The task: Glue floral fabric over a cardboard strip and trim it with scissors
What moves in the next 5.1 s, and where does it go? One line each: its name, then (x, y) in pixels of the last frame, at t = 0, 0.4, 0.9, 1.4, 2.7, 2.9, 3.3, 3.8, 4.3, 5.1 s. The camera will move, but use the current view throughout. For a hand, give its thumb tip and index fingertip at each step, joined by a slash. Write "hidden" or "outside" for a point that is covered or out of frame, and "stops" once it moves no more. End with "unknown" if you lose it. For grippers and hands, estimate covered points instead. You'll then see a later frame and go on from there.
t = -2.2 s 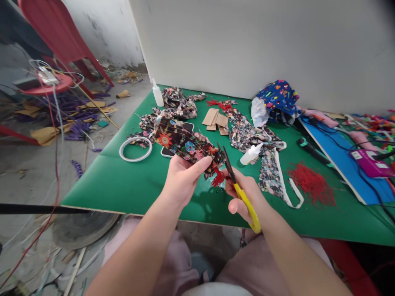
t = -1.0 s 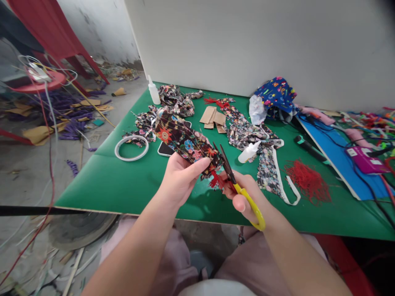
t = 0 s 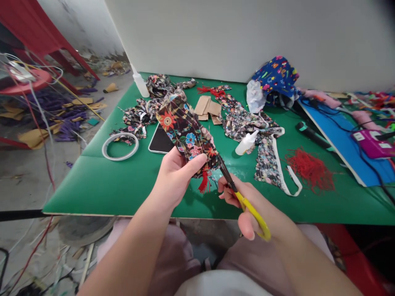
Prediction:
floral fabric-covered cardboard strip: (186, 135) (192, 138) (192, 139) (196, 139) (195, 138) (194, 139) (195, 139) (195, 139) (194, 138) (199, 141)
left hand: (206, 154)/(200, 146) (214, 157)/(206, 156) (213, 157)/(207, 156) (217, 161)/(210, 160) (215, 161)/(210, 154) (215, 162)/(210, 154) (215, 162)/(210, 154) (214, 162)/(209, 152) (214, 161)/(208, 151) (217, 164)/(212, 157)
right hand: (253, 236)/(222, 193) (254, 213)/(221, 193) (257, 222)/(220, 193) (245, 222)/(221, 193) unknown

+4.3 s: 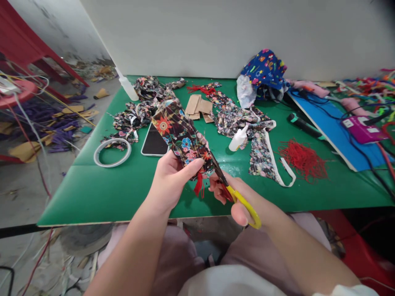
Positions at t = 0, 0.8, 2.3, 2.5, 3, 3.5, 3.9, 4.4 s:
floral fabric-covered cardboard strip: (181, 138) (187, 141) (194, 145) (194, 145) (194, 145) (195, 146) (192, 148) (193, 149)
left hand: (203, 160)/(198, 150) (206, 162)/(202, 156) (210, 167)/(207, 159) (211, 167)/(207, 161) (212, 166)/(208, 160) (211, 167)/(208, 160) (204, 158)/(204, 156) (205, 161)/(206, 159)
right hand: (242, 219)/(213, 190) (224, 193)/(213, 191) (236, 208)/(208, 187) (229, 201)/(207, 187) (224, 198)/(211, 191) (222, 196)/(214, 192) (221, 195)/(212, 190) (228, 218)/(206, 192)

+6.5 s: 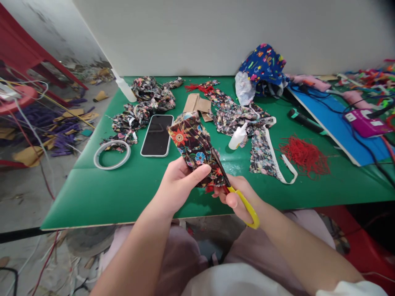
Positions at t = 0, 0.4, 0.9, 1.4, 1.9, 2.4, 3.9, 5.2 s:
floral fabric-covered cardboard strip: (197, 151) (196, 153) (191, 156) (197, 158) (199, 159) (198, 160) (197, 158) (204, 165)
left hand: (208, 167)/(207, 166) (204, 160)/(200, 156) (200, 157)/(193, 150) (205, 162)/(200, 155) (206, 163)/(201, 155) (206, 163)/(200, 154) (205, 160)/(199, 154) (213, 171)/(207, 161)
right hand: (227, 195)/(215, 193) (230, 201)/(214, 194) (242, 214)/(213, 193) (243, 211)/(215, 194) (246, 205)/(218, 197) (242, 202)/(217, 197) (250, 214)/(212, 195) (243, 203)/(204, 186)

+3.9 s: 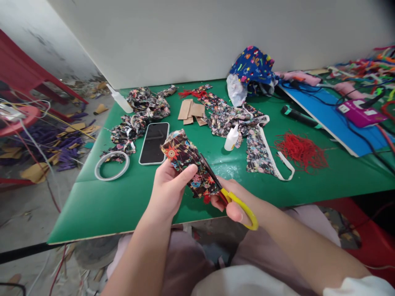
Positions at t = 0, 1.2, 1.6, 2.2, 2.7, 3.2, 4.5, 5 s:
floral fabric-covered cardboard strip: (190, 163) (198, 169) (198, 169) (198, 169) (198, 169) (197, 172) (199, 174) (200, 174)
left hand: (198, 164)/(192, 159) (206, 174)/(200, 165) (206, 173)/(201, 164) (206, 173)/(201, 164) (205, 173)/(200, 165) (197, 165)/(196, 163) (202, 171)/(197, 164) (205, 172)/(200, 166)
right hand: (239, 214)/(209, 198) (234, 204)/(201, 189) (229, 200)/(200, 188) (225, 197)/(201, 191) (222, 196)/(203, 193) (231, 211)/(207, 199) unknown

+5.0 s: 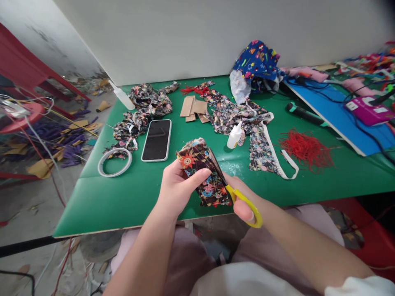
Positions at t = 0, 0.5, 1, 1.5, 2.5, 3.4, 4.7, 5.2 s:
left hand: (208, 169)/(202, 163) (209, 169)/(203, 165) (208, 170)/(203, 164) (208, 169)/(203, 164) (201, 160)/(198, 157) (206, 164)/(203, 162) (209, 166)/(206, 164) (210, 166)/(207, 165)

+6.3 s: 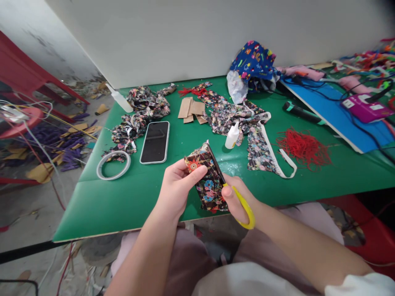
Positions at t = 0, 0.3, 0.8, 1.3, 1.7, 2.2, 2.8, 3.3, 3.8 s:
floral fabric-covered cardboard strip: (207, 177) (206, 177) (207, 178) (210, 181) (210, 181) (188, 179) (187, 189) (191, 191) (192, 191)
yellow-handled scissors: (226, 186) (227, 187) (228, 186) (229, 185) (229, 185) (234, 187) (240, 199) stops
left hand: (208, 167)/(205, 166) (206, 166)/(204, 163) (208, 168)/(206, 165) (212, 170)/(210, 168) (211, 171)/(209, 168) (196, 169)/(195, 162) (199, 187)/(199, 188) (206, 191)/(204, 195) (205, 193)/(204, 196)
right hand: (221, 187)/(198, 181) (230, 201)/(198, 180) (231, 201)/(199, 177) (229, 190)/(199, 178) (227, 189)/(200, 179) (230, 199)/(211, 190) (228, 207)/(224, 208) (224, 217)/(227, 210) (221, 212)/(232, 213)

